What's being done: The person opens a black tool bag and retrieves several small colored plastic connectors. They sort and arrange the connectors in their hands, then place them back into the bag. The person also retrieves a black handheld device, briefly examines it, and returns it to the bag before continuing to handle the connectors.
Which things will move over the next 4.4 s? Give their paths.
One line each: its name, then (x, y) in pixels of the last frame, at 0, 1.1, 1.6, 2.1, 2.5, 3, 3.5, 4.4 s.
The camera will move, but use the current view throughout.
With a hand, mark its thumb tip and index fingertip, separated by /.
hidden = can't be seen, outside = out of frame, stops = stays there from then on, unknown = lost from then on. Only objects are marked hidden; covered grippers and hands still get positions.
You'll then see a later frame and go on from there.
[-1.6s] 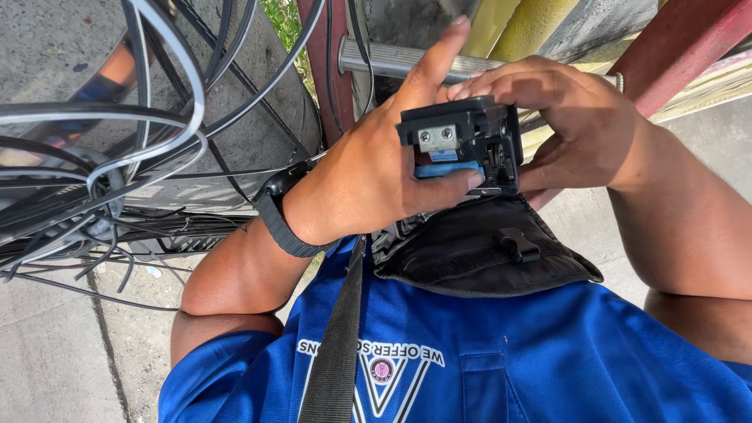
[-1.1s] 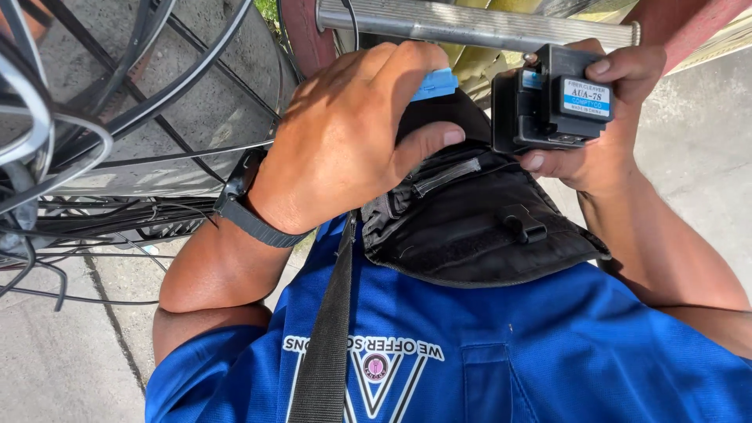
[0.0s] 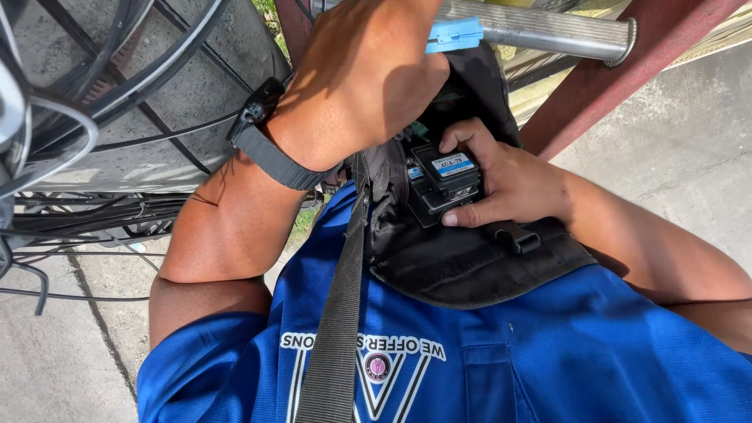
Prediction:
long blue plastic fiber guide: (454, 35) (474, 107) (505, 91) (492, 84) (546, 45) (520, 85) (513, 93) (426, 164)
black fiber cable with blue clip end: hidden (456, 103) (493, 88) (478, 84) (465, 86) (427, 41) (443, 57) (445, 98)
left hand: (428, 53)/(443, 1) (437, 129)/outside (433, 128)/(452, 46) (421, 107)/(415, 97) (389, 104)/(395, 87) (405, 79)/(417, 49) (383, 81)/(426, 18) (421, 127)/(409, 118)
right hand: (452, 219)/(447, 149) (469, 134)/(479, 42) (500, 109)/(516, 57) (475, 106)/(494, 69) (524, 69)/(543, 31) (503, 104)/(504, 78) (499, 113)/(503, 87) (449, 172)/(440, 164)

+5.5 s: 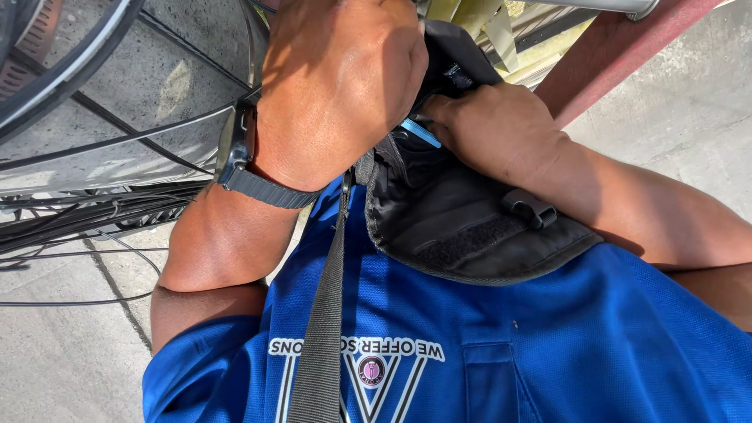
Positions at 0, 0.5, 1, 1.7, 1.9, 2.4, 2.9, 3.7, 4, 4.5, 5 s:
long blue plastic fiber guide: (419, 132) (419, 132) (419, 132) (436, 124) (477, 108) (487, 101) (456, 73) (445, 93) (450, 109) (452, 119) (445, 116)
black fiber cable with blue clip end: hidden outside (455, 56) outside outside outside outside outside (381, 1) (381, 15) (367, 36)
green and gray fiber connector: hidden (434, 119) (472, 113) (434, 47) (427, 43) (432, 40) (423, 21) (414, 43) (421, 57) (420, 70) (412, 83)
left hand: (404, 40)/(401, 33) (381, 45)/(370, 52) (448, 130)/(437, 85) (443, 73)/(418, 50) (435, 70)/(420, 41) (438, 63)/(428, 1) (430, 37)/outside (426, 59)/(410, 25) (421, 68)/(410, 34) (424, 83)/(408, 50) (418, 91)/(389, 83)
right hand: (439, 125)/(429, 117) (443, 130)/(433, 114) (491, 117)/(478, 102) (445, 143)/(441, 112) (489, 125)/(472, 109) (497, 117)/(476, 71) (484, 76)/(451, 76) (472, 99)/(423, 90) (476, 106)/(435, 98) (477, 119)/(442, 121) (473, 123)/(447, 131)

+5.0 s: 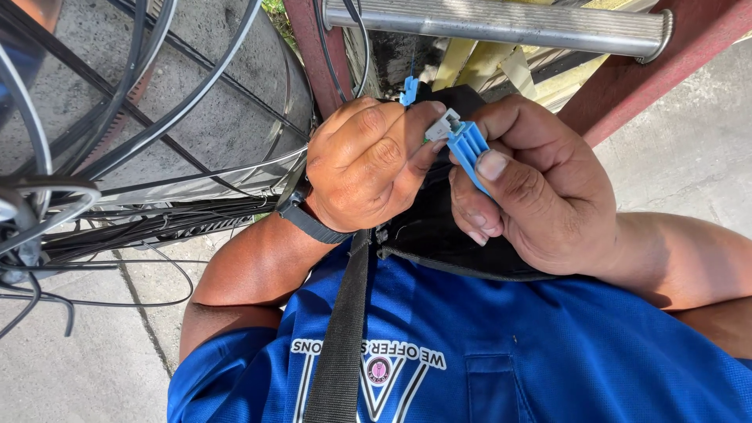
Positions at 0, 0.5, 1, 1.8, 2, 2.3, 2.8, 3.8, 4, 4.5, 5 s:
long blue plastic fiber guide: (470, 153) (518, 156) (528, 146) (438, 163) (450, 157) stops
black fiber cable with blue clip end: (408, 90) (425, 77) (459, 109) (435, 89) (441, 98) (446, 107) (449, 110) (426, 91) (420, 85) (421, 105) (438, 115)
green and gray fiber connector: (441, 127) (453, 118) (472, 137) (452, 123) (456, 130) (455, 134) (463, 131) (452, 131) (448, 127) (439, 168) (415, 179)
left hand: (445, 134)/(423, 126) (452, 127)/(445, 93) (429, 147)/(470, 114) (431, 131)/(444, 100) (430, 136)/(451, 110) (418, 136)/(451, 120) (429, 149)/(453, 119) (413, 128)/(430, 107) (423, 133)/(426, 105) (430, 192)/(434, 147) (419, 201)/(412, 163)
right hand: (491, 161)/(469, 166) (518, 168)/(505, 168) (472, 150)/(490, 118) (460, 173)/(463, 148) (482, 151)/(487, 96) (485, 133)/(472, 128) (486, 129)/(501, 127) (479, 130)/(468, 119) (475, 129)/(465, 123) (511, 69)/(465, 42) (430, 141)/(419, 122)

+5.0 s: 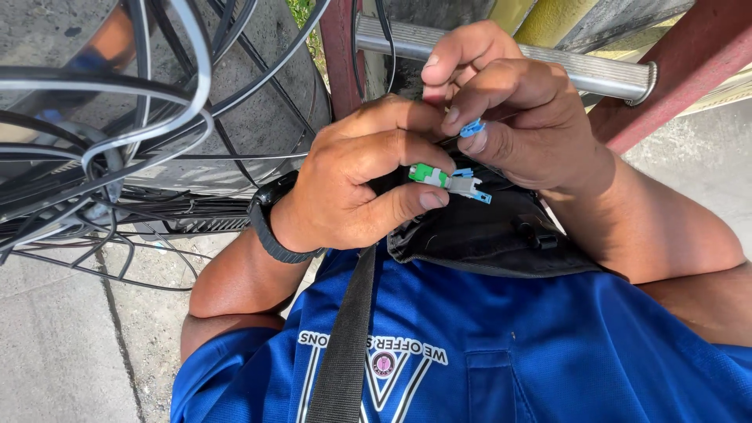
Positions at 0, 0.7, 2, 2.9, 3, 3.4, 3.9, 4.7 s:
black fiber cable with blue clip end: (471, 128) (502, 31) (609, 90) outside outside (561, 8) (605, 56) (492, 83)
green and gray fiber connector: (448, 181) (428, 131) (428, 88) (446, 100) (449, 102) (448, 102) (411, 63) (429, 72)
left hand: (450, 200)/(446, 167) (424, 142)/(418, 124) (426, 95)/(423, 76) (446, 114)/(439, 93) (448, 115)/(441, 94) (445, 114)/(441, 92) (392, 69)/(409, 64) (415, 81)/(428, 64)
right hand: (461, 150)/(454, 132) (541, 47)/(532, 19) (530, 137)/(511, 119) (550, 20)/(551, 5) (554, 22)/(547, 3) (574, 22)/(554, 21) (634, 59)/(598, 70) (509, 90)/(510, 70)

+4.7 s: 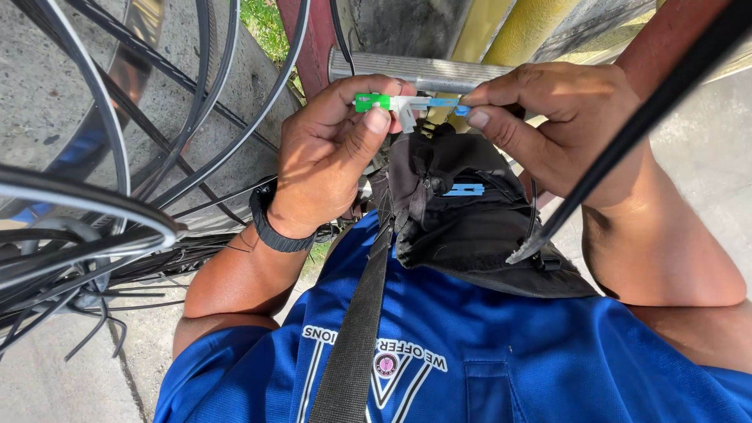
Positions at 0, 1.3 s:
black fiber cable with blue clip end: (462, 110) (443, 114)
right hand: (478, 118)/(479, 96) (452, 121)/(459, 103)

